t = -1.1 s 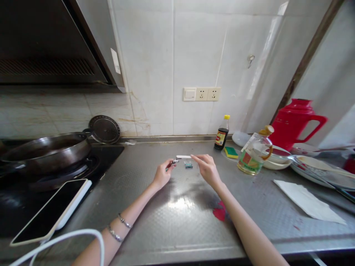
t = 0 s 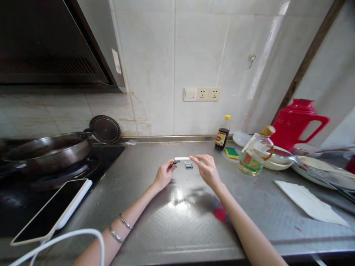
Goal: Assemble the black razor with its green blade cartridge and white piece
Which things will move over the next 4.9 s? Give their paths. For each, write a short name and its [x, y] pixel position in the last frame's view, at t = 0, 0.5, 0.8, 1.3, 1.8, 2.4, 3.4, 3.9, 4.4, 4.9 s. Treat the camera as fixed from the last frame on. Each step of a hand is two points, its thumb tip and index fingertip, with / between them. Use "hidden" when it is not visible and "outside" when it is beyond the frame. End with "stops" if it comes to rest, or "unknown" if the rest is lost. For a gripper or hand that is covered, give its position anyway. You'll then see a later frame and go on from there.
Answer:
black and silver razor handle: [172, 164] [172, 165] [172, 165] [172, 165] [179, 171] stops
left hand: [176, 167]/[178, 164] [176, 167]/[177, 165] [176, 167]/[177, 165] [176, 167]/[177, 164] [182, 173]/[181, 169] stops

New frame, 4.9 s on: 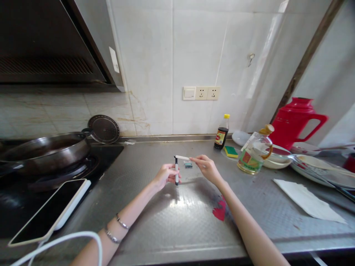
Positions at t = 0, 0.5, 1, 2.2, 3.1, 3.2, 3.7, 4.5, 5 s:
white toothbrush-like piece: [189, 159] [192, 158] [185, 171] [180, 180] [186, 181] [189, 181] [190, 185] [187, 189] [184, 191]
right hand: [197, 162]/[190, 159] [193, 162]/[189, 162] [186, 175]/[185, 178] [183, 183]/[182, 185] [186, 189]/[183, 189] [189, 190]/[186, 188] [191, 202]/[190, 186] [190, 204]/[189, 188] [190, 202]/[187, 187]

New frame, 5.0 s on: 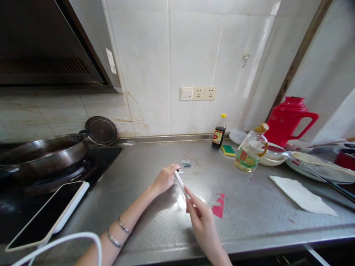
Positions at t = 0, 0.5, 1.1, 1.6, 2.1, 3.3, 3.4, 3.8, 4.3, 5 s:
black and silver razor handle: [179, 171] [179, 171] [177, 171] [177, 172] [178, 171] [175, 173] [174, 173] [174, 174] [175, 175] [176, 178]
white toothbrush-like piece: [183, 189] [191, 184] [189, 184] [189, 188] [193, 182] [189, 157] [187, 157] [186, 160] stops
left hand: [174, 173]/[181, 171] [173, 173]/[181, 172] [174, 171]/[180, 171] [173, 172]/[179, 172] [173, 172]/[180, 171] [177, 174]/[177, 171] [177, 174]/[177, 171] [176, 174]/[177, 172] [176, 176]/[178, 174] [179, 179]/[179, 176]
right hand: [190, 200]/[187, 186] [193, 201]/[190, 187] [193, 199]/[189, 185] [197, 199]/[193, 186] [197, 195]/[194, 183] [192, 164]/[187, 156] [191, 162]/[185, 156] [189, 163]/[182, 159] stops

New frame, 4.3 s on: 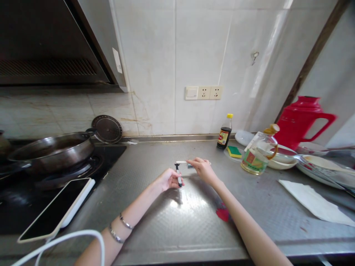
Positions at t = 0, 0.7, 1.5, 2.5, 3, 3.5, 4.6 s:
black and silver razor handle: [179, 176] [180, 178] [180, 179] [176, 174] [175, 170] [175, 168] [179, 174]
white toothbrush-like piece: [190, 163] [191, 163] [193, 161] [192, 160] [194, 158] [190, 169] [185, 183]
left hand: [180, 176]/[182, 175] [183, 180]/[183, 177] [184, 180]/[183, 174] [182, 169]/[182, 170] [181, 167]/[178, 167] [181, 165]/[179, 166] [185, 172]/[184, 170]
right hand: [193, 165]/[186, 161] [194, 165]/[187, 161] [196, 164]/[190, 160] [195, 163]/[189, 158] [196, 162]/[192, 156] [188, 163]/[184, 165] [186, 176]/[183, 180]

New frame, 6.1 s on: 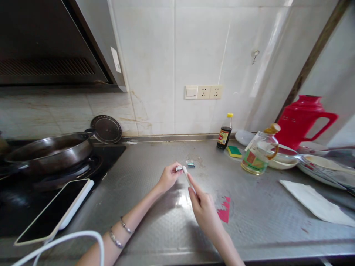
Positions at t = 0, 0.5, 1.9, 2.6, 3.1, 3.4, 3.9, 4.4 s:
black and silver razor handle: [177, 169] [179, 171] [179, 177] stops
white toothbrush-like piece: [190, 183] [185, 186] [190, 157] [190, 163] [190, 162] [190, 163] [191, 163] [191, 160]
right hand: [191, 191]/[189, 175] [187, 194]/[185, 177] [190, 158]/[185, 156] [190, 163]/[184, 162] [190, 164]/[184, 162] [190, 165]/[184, 163] [191, 165]/[186, 163] [192, 161]/[186, 159]

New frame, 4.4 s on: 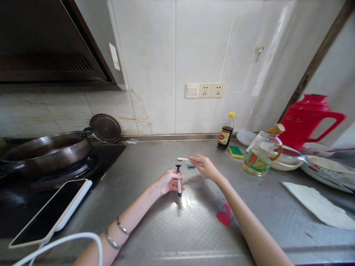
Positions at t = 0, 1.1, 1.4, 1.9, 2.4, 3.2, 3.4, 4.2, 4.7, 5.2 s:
black and silver razor handle: [179, 180] [180, 180] [179, 178] [177, 173] [176, 172] [176, 173] [175, 171] [170, 165] stops
white toothbrush-like piece: [191, 160] [191, 162] [196, 160] [192, 162] [191, 164] [195, 157] [196, 159] [191, 166] [190, 165] [184, 181]
left hand: [183, 178]/[181, 176] [185, 179]/[182, 176] [185, 176]/[182, 173] [184, 173]/[184, 170] [183, 172]/[184, 167] [183, 172]/[183, 166] [181, 169]/[181, 163] [175, 163]/[174, 158] stops
right hand: [192, 162]/[186, 159] [192, 163]/[186, 161] [197, 161]/[191, 159] [195, 164]/[188, 161] [194, 166]/[187, 162] [196, 161]/[192, 156] [194, 162]/[192, 160] [190, 167]/[188, 169] [190, 167]/[188, 171] [183, 169]/[184, 172]

